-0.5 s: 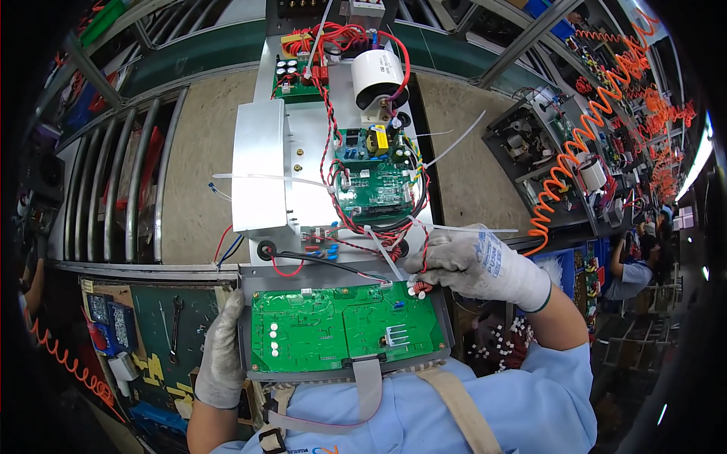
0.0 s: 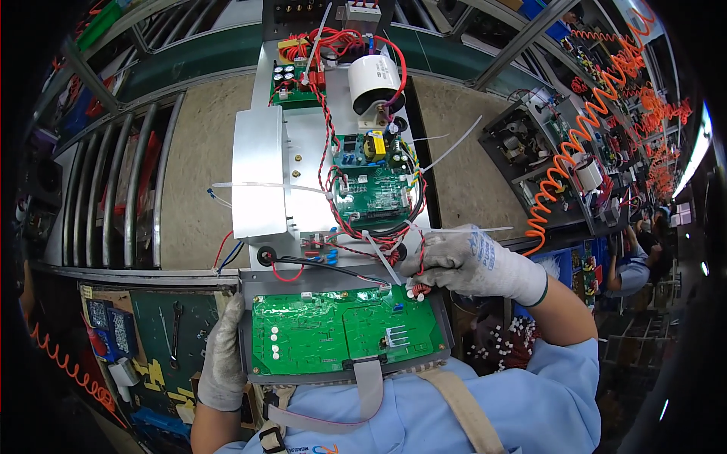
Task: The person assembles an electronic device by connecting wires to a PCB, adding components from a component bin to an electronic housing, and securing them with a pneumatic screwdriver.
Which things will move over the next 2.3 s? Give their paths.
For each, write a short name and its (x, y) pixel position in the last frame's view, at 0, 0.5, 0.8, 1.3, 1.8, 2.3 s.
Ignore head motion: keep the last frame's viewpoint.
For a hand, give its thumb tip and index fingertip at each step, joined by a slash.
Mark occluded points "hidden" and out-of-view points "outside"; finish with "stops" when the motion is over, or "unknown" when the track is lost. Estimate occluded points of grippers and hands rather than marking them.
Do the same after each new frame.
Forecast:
grey ribbon cable: (361, 420) (361, 420) (361, 420) (356, 357) (392, 291) (386, 264)
front panel with green circuit board: (344, 331) (344, 330) (353, 325) (314, 309) (352, 291) (352, 291)
left hand: (235, 297)/(260, 290) (232, 296)/(259, 285) (240, 298)/(265, 286) (240, 288)/(239, 292) (381, 276)/(390, 240) (252, 297)/(262, 250)
right hand: (421, 284)/(407, 271) (444, 280)/(407, 273) (425, 357)/(394, 328) (374, 382)/(359, 362) (449, 302)/(431, 276) (427, 212)/(435, 207)

